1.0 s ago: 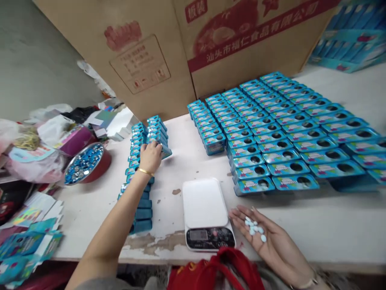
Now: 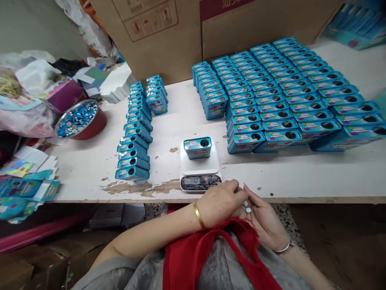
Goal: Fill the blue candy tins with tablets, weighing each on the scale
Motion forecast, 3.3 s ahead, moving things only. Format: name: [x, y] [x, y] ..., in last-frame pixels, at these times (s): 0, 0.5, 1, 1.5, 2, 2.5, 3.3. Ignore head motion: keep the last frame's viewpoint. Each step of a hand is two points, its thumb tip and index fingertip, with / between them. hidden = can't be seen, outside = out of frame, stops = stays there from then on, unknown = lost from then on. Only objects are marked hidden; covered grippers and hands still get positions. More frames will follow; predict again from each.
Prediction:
handful of white tablets: [247, 206] [240, 207] [230, 184] [228, 169] [238, 186] [250, 202] [225, 165]
left hand: [241, 205]/[241, 198] [235, 203]/[235, 199] [222, 180]/[225, 180] [205, 138]/[207, 139] [236, 182]/[236, 182] [249, 199]/[246, 197] [209, 147]/[213, 142]
right hand: [239, 188]/[234, 185] [233, 193]/[230, 189] [227, 169]/[222, 165] [229, 156]/[218, 151] [234, 168]/[227, 160] [242, 181]/[236, 173] [236, 155]/[221, 151]

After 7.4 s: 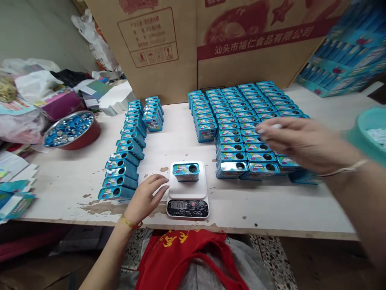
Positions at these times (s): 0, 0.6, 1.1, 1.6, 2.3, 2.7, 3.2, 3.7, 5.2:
blue candy tin: [186, 172] [186, 172] [205, 135] [208, 136] stops
blue candy tin: [153, 122] [153, 122] [153, 122] [149, 122] [190, 172] [211, 144] stops
handful of white tablets: [270, 128] [208, 163] [222, 203] [217, 197] [227, 212] [223, 219] [212, 173] [191, 169] [190, 177]
left hand: [167, 188]/[171, 184] [183, 181]/[183, 160] [203, 138]/[204, 126] [154, 122]/[155, 121] [193, 174]/[190, 165] [160, 182]/[158, 181] [160, 188]/[159, 187] [163, 186]/[163, 185] [154, 117]/[155, 118]
right hand: [263, 127]/[259, 131] [200, 166]/[197, 168] [215, 195]/[212, 198] [219, 190]/[217, 188] [224, 203]/[220, 207] [219, 213]/[217, 213] [201, 174]/[203, 177] [193, 166]/[190, 167] [184, 175]/[182, 174]

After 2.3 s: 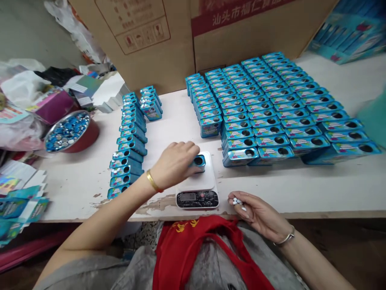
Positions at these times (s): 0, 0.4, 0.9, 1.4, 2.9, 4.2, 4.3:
blue candy tin: [195, 164] [214, 133] stops
blue candy tin: [151, 110] [151, 110] [151, 110] [151, 110] [150, 110] [169, 159] [169, 159]
handful of white tablets: [238, 202] [234, 210] [221, 165] [197, 162] [196, 170] [198, 177] [193, 169]
left hand: [200, 167]/[195, 158] [166, 179]/[163, 177] [166, 184]/[166, 183] [169, 181]/[169, 180] [151, 109]/[152, 110] [139, 178]/[139, 176] [141, 176]/[141, 173]
right hand: [234, 193]/[230, 197] [230, 204]/[227, 204] [209, 168]/[211, 170] [199, 158]/[195, 160] [189, 168]/[187, 167] [189, 179]/[192, 178] [185, 173]/[187, 172]

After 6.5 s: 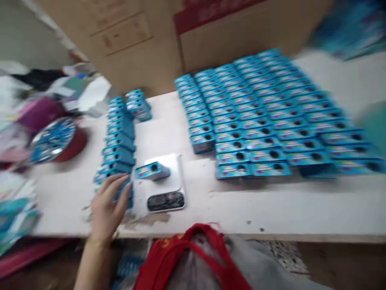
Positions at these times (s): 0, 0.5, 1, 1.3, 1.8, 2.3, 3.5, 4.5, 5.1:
blue candy tin: [152, 171] [152, 171] [152, 171] [152, 171] [152, 171] [152, 171] [147, 177] [193, 158] [193, 158]
blue candy tin: [140, 110] [140, 110] [140, 110] [140, 110] [140, 110] [140, 110] [140, 110] [134, 112] [154, 174]
handful of white tablets: hidden hidden hidden [140, 177] [142, 179] [178, 207] [193, 220] hidden [194, 222]
left hand: [127, 190]/[128, 182] [125, 205]/[129, 200] [129, 217]/[135, 212] [132, 221]/[138, 216] [133, 216]/[139, 212] [120, 212]/[123, 207] [146, 186]/[142, 170] [136, 112]/[134, 111] [150, 179]/[147, 180]

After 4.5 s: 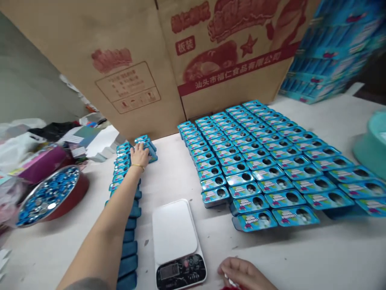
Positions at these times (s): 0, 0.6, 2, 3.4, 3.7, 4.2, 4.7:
blue candy tin: [148, 153] [175, 223] [170, 233] stops
handful of white tablets: hidden outside [170, 232] [171, 232] [168, 232] [227, 282] [232, 288]
left hand: [152, 154]/[150, 153] [176, 235]/[172, 236] [142, 284]/[143, 278] [143, 281]/[145, 275] [144, 277]/[146, 271] [145, 274]/[146, 266] [164, 266]/[154, 239]

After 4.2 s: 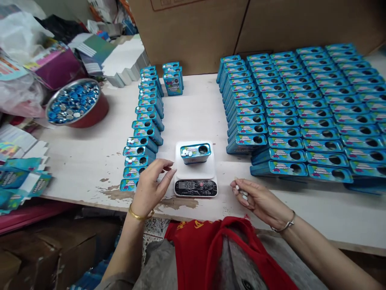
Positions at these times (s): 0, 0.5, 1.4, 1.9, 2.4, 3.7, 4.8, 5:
blue candy tin: [195, 153] [195, 153] [234, 155] [246, 151] stops
blue candy tin: [173, 84] [173, 84] [173, 84] [173, 84] [174, 83] [194, 156] [198, 159] [196, 160]
handful of white tablets: [241, 193] [240, 198] [246, 193] hidden hidden [235, 197] [215, 173] [210, 173]
left hand: [174, 171]/[175, 167] [189, 172]/[186, 149] [234, 159]/[242, 144] [206, 96]/[203, 82] [180, 87]/[178, 88] [168, 196]/[169, 192] [192, 169]/[201, 168] [189, 168]/[198, 165]

